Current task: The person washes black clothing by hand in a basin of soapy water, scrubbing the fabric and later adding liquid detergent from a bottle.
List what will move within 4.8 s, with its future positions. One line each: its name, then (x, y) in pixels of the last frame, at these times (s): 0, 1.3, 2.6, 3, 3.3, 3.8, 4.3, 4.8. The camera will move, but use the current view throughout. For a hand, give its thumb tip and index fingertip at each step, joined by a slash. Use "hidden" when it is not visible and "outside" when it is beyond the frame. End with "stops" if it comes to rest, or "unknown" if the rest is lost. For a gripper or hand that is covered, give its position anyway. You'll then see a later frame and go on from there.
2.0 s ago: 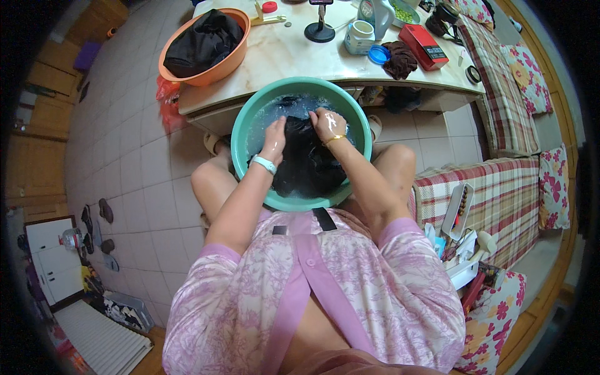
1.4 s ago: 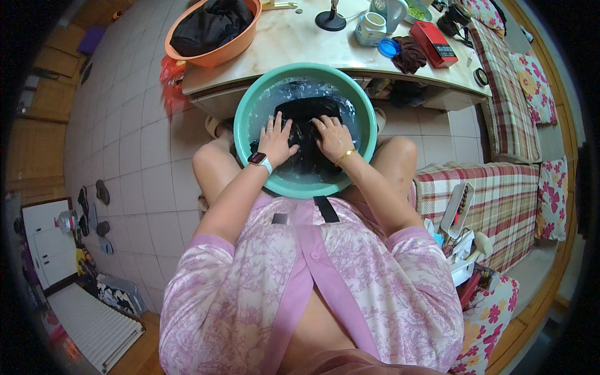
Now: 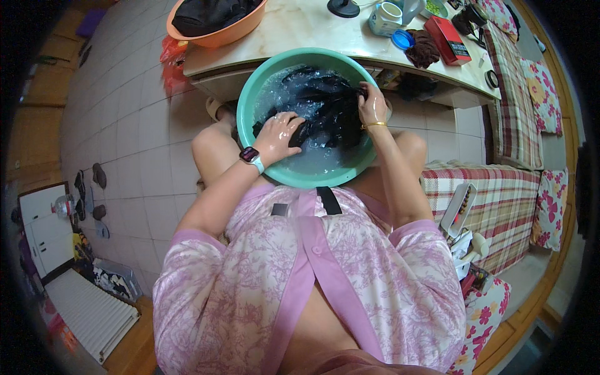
wet black garment: (319, 111) (312, 103) (311, 107) (314, 122) (306, 115) (323, 112) (313, 118) (322, 111)
left hand: (300, 147)/(299, 124) (281, 118)/(282, 104) (307, 103)/(299, 84) (306, 110)/(296, 97) (284, 84)/(286, 88) (287, 100)/(300, 103) (294, 101)/(303, 103) (288, 100)/(301, 103)
right hand: (359, 96)/(359, 88) (340, 98)/(341, 98) (316, 101)/(322, 88) (317, 102)/(323, 94) (309, 102)/(312, 100) (291, 89)/(301, 97) (305, 77)/(311, 90) (282, 104)/(291, 114)

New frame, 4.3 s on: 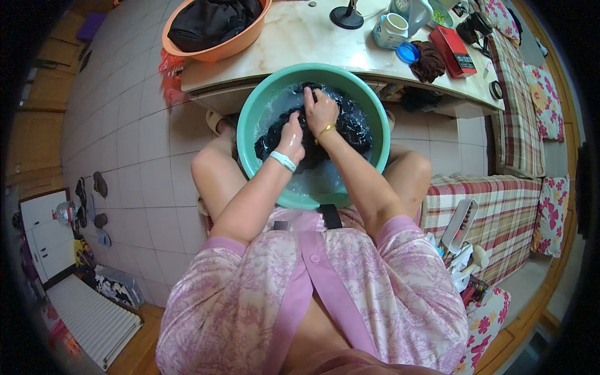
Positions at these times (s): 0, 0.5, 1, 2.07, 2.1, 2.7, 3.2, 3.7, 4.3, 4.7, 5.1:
wet black garment: (314, 131) (323, 124) (313, 126) (308, 127) (309, 127) (309, 131) (321, 126) (318, 124) (311, 107) (308, 81) (308, 80)
left hand: (295, 113)/(304, 115) (288, 113)/(301, 115) (305, 115)/(291, 95) (291, 116)/(288, 102) (299, 119)/(296, 101) (286, 97)/(297, 99) (284, 112)/(289, 125) (296, 118)/(308, 124) (284, 44)/(285, 62) unknown
right hand: (305, 90)/(311, 102) (282, 119)/(291, 128) (319, 114)/(336, 104) (320, 102)/(328, 101) (315, 101)/(322, 101) (305, 106)/(308, 104) (279, 125)/(288, 128) (296, 111)/(306, 122) (317, 114)/(323, 100) (314, 43)/(319, 30) (318, 71)/(327, 63)

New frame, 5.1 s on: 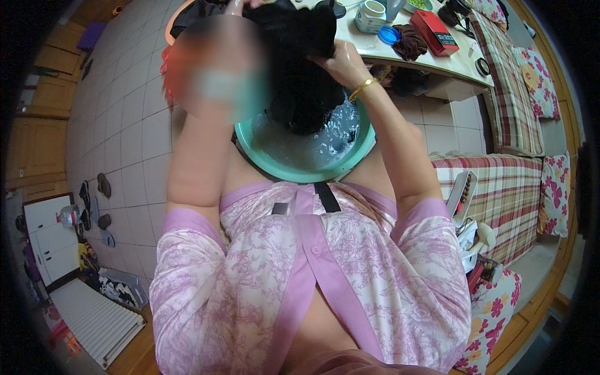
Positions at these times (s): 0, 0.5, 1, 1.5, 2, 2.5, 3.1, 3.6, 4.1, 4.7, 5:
wet black garment: (300, 64) (306, 103) (306, 110) (300, 113) (297, 125) (310, 123) (317, 123) (298, 114) (302, 98) (291, 103) (307, 96)
left hand: outside (309, 124)/(301, 125) (308, 149)/(303, 142) (300, 100)/(294, 113) (279, 125)/(284, 121) (266, 122)/(278, 118) (282, 113)/(291, 113) (269, 91)/(283, 89) (285, 63)/(309, 61) (255, 78)/(264, 78) (273, 110)/(277, 112)
right hand: (310, 58)/(318, 51) (328, 117)/(320, 108) (322, 90)/(328, 79) (309, 127)/(304, 121) (307, 122)/(313, 114) (343, 102)/(344, 97) (355, 88)/(355, 82) (324, 107)/(325, 107) (300, 122)/(296, 120) (328, 97)/(325, 97) (331, 61)/(334, 61)

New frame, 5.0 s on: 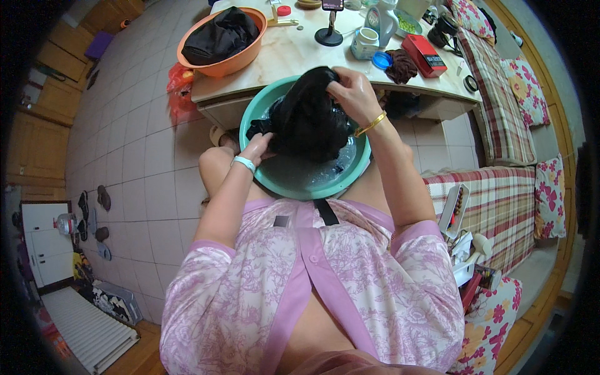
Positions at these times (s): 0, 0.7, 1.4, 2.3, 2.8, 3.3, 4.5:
wet black garment: (306, 120) (300, 138) (289, 137) (299, 138) (287, 136) (288, 145) (300, 135)
left hand: (273, 134)/(277, 136) (284, 115)/(273, 101) (250, 125)/(258, 118) (256, 120)/(245, 117) (272, 153)/(263, 139) (255, 146)/(258, 144) (285, 134)/(284, 116)
right hand: (328, 86)/(332, 86) (293, 120)/(293, 104) (322, 166)/(318, 160) (342, 111)/(340, 109) (287, 166)/(287, 159) (317, 121)/(320, 122) (315, 137)/(319, 132)

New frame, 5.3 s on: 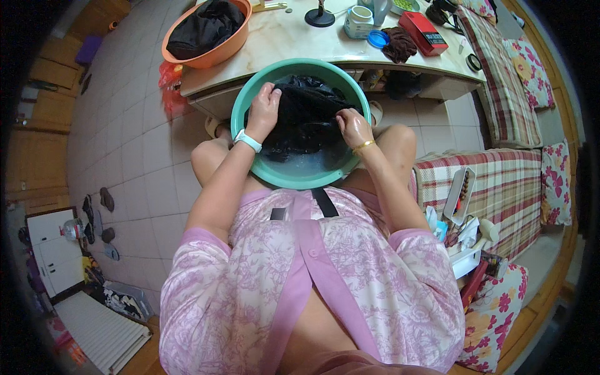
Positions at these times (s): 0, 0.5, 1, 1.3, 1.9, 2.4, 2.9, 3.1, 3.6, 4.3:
left hand: (279, 91)/(274, 91) (263, 69)/(268, 70) (297, 118)/(293, 127) (302, 129)/(300, 129) (285, 121)/(286, 112) (261, 112)/(260, 105) (228, 112)/(229, 111) (238, 124)/(225, 111) (301, 106)/(300, 103) (278, 109)/(275, 94)
right hand: (338, 119)/(339, 119) (327, 115)/(331, 115) (292, 141)/(292, 137) (315, 133)/(315, 135) (319, 125)/(324, 120) (356, 83)/(355, 80) (373, 103)/(376, 101) (359, 96)/(353, 96) (331, 114)/(327, 100) (335, 120)/(338, 109)

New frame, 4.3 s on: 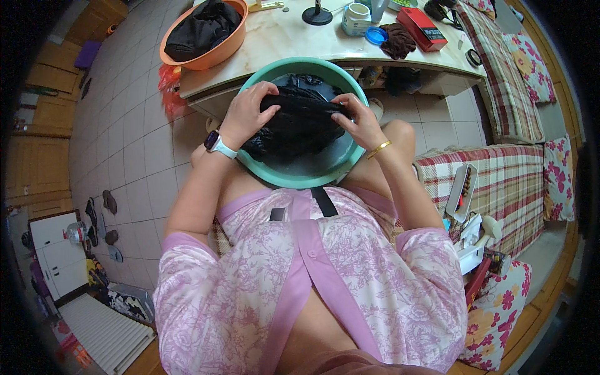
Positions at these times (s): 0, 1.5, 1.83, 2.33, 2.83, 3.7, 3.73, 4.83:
wet black garment: (295, 122) (301, 120) (289, 123) (292, 125) (294, 119) (310, 120) stops
left hand: (277, 108)/(273, 94) (281, 103)/(281, 89) (248, 117)/(241, 99) (261, 140)/(252, 117) (331, 125)/(330, 105) (279, 116)/(285, 110) (280, 114)/(285, 108) (298, 107)/(298, 99)
right hand: (334, 119)/(337, 107) (350, 107)/(352, 102) (318, 110)/(317, 94) (311, 118)/(316, 105) (334, 116)/(328, 101) (299, 123)/(286, 103) (300, 120)/(291, 103) (317, 111)/(320, 103)

